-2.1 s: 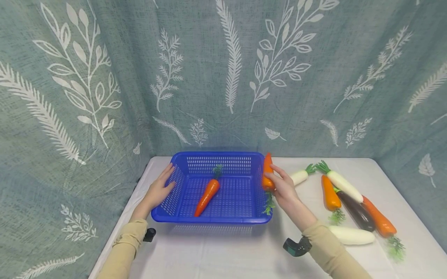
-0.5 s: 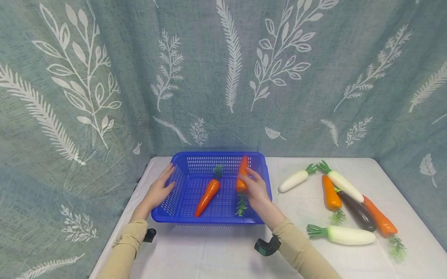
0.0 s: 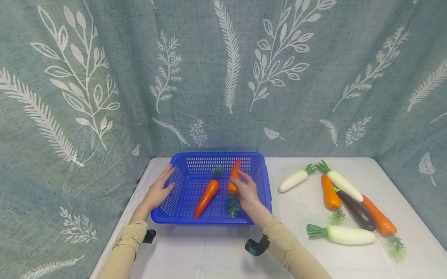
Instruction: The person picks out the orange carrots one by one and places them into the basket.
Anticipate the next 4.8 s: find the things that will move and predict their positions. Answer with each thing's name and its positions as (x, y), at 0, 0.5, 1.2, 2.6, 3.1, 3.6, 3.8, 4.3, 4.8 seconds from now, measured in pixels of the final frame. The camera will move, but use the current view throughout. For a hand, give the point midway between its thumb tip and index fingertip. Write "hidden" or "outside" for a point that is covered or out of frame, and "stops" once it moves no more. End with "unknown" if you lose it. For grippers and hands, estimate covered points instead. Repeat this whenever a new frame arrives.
slender orange carrot: (207, 197) (207, 197) (207, 197) hidden (198, 197) (195, 197) stops
deep orange carrot: (235, 178) (229, 180) (226, 187) hidden (209, 194) stops
right hand: (226, 173) (219, 174) (215, 182) unknown

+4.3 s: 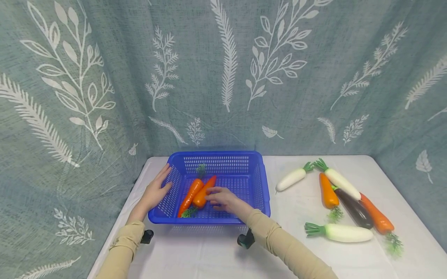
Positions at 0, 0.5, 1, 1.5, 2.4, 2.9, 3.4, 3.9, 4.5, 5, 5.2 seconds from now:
right hand: (197, 194) (197, 193) (196, 192) (195, 193) (194, 188) (198, 189) (204, 189) (213, 187) (228, 183) (239, 179) (246, 177)

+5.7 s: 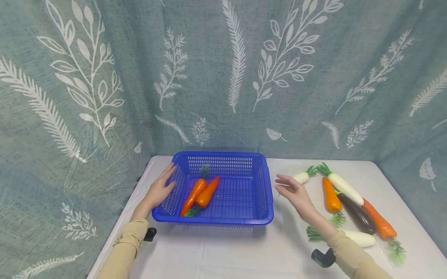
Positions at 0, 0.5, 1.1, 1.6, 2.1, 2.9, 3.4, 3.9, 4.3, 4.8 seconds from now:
right hand: (266, 180) (279, 182) (296, 179) (318, 179) (321, 186) (311, 192) stops

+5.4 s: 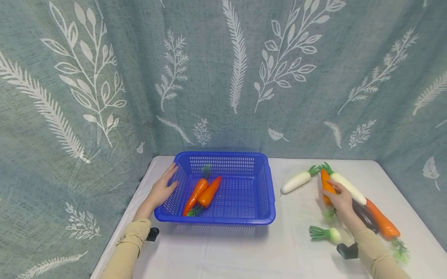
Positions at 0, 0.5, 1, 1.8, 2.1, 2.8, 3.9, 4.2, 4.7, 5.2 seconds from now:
light orange carrot: (328, 189) (329, 183) (329, 182) (318, 181) (312, 180) (302, 179) (283, 177) (276, 174) (267, 174) (254, 175)
right hand: (315, 184) (317, 179) (316, 176) (305, 175) (298, 174) (289, 173) (271, 170) (265, 169) (256, 169) (242, 170)

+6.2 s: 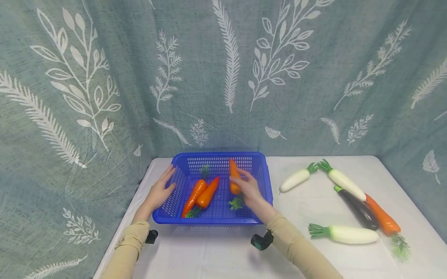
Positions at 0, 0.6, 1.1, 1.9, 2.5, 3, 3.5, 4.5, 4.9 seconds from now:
light orange carrot: (235, 178) (228, 187) (225, 191) (220, 195) (217, 195) stops
right hand: (224, 173) (216, 178) (214, 184) (211, 191) (208, 195) (204, 199) (205, 199) (208, 194) (208, 191)

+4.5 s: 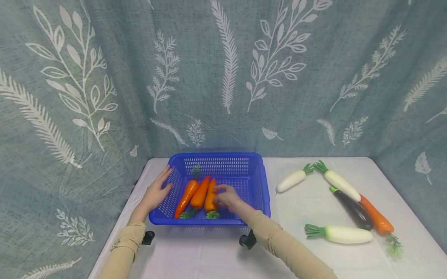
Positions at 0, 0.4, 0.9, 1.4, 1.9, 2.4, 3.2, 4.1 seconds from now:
right hand: (205, 194) (205, 192) (205, 192) (209, 189) (220, 187) (233, 182) (265, 175) (305, 174)

